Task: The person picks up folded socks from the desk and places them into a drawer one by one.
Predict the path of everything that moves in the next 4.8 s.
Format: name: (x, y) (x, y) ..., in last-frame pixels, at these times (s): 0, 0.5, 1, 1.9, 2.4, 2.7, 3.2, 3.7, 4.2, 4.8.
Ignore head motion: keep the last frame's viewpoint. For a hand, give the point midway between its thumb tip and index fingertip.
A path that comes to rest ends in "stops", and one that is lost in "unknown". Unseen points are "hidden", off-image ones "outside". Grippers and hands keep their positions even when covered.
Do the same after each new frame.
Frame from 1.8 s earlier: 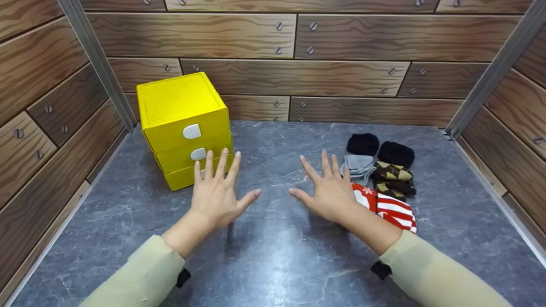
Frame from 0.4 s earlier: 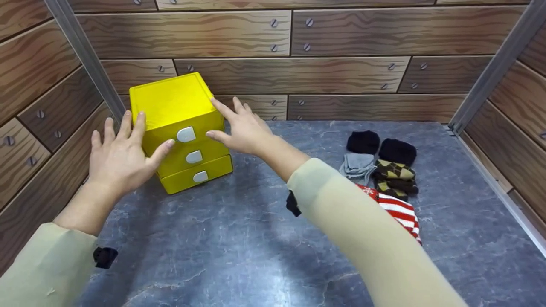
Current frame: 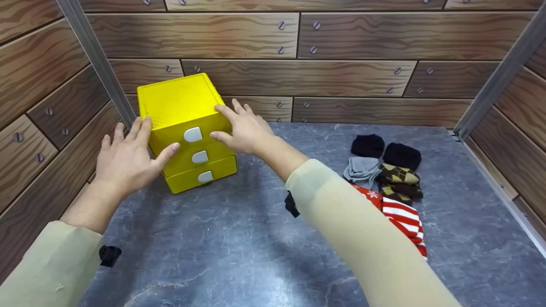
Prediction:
yellow three-drawer cabinet: (187, 128) (190, 130) (210, 131) (268, 131) (289, 129) (295, 127) stops
yellow drawer with white handle: (191, 136) (194, 136) (214, 139) (268, 137) (289, 136) (297, 134) stops
left hand: (175, 136) (180, 137) (200, 136) (254, 132) (276, 131) unknown
right hand: (223, 125) (229, 128) (250, 130) (305, 132) (326, 132) (333, 130) (333, 130) (331, 129) (331, 129) (329, 134)

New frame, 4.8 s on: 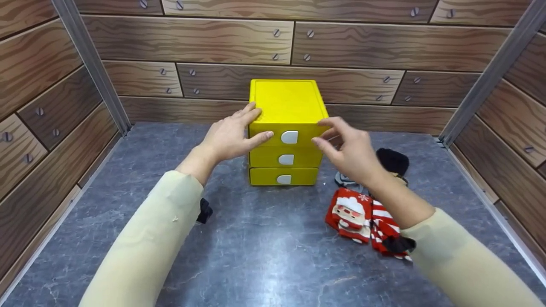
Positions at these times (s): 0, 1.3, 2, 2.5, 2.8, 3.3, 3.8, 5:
yellow drawer with white handle: (289, 137) (289, 144) (292, 157) (293, 164) (294, 169) (296, 175) (297, 183) (295, 183)
left hand: (275, 126) (275, 123) (272, 115) stops
right hand: (322, 138) (298, 154) (302, 171) (303, 179) (304, 182) (305, 189) (308, 199) (305, 200)

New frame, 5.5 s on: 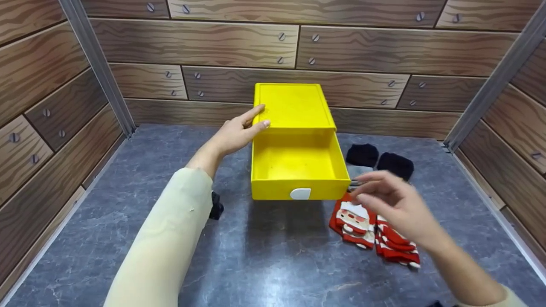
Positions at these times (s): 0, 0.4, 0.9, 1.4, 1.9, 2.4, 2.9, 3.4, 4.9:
red and white striped socks: (396, 240) (396, 240) (396, 240) (396, 240) (403, 235) (402, 235) (401, 232) (405, 220) (395, 149)
right hand: (362, 192) (400, 196) (402, 215) (398, 222) (397, 222) (398, 222) (402, 216) (410, 207) (403, 143)

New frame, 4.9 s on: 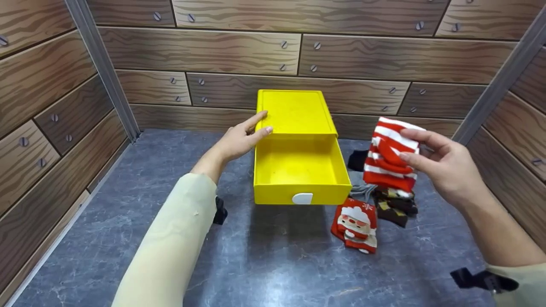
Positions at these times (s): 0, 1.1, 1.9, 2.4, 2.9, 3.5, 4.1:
red and white striped socks: (392, 154) (300, 143) (282, 163) (274, 167) stops
right hand: (404, 149) (311, 135) (292, 162) (286, 168) (285, 173) (290, 169) (320, 144)

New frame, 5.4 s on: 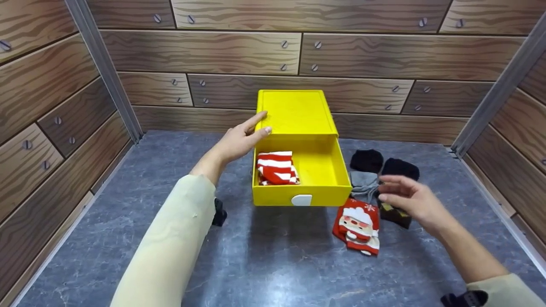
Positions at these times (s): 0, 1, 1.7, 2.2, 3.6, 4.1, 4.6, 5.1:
red Santa socks: (357, 226) (357, 226) (356, 227) (359, 228) (378, 153) (341, 139) (321, 149) (316, 159)
right hand: (383, 191) (366, 216) (366, 217) (367, 216) (396, 143) (358, 131) (335, 139) (325, 153)

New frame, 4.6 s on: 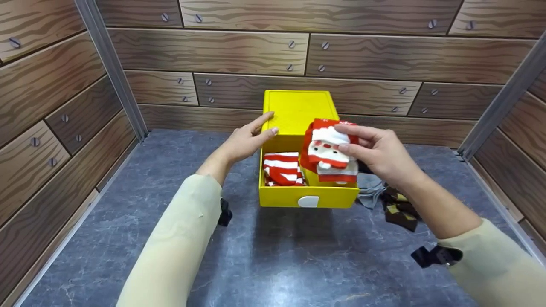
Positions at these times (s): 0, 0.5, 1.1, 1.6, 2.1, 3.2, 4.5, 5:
yellow drawer with white handle: (308, 194) (308, 194) (308, 194) (308, 194) (308, 194) (308, 194) (308, 188) (304, 169)
red Santa socks: (329, 151) (324, 161) (322, 166) (321, 168) (322, 169) (324, 161) stops
right hand: (342, 141) (332, 155) (331, 167) (330, 170) (330, 172) (371, 160) (319, 198) (314, 177)

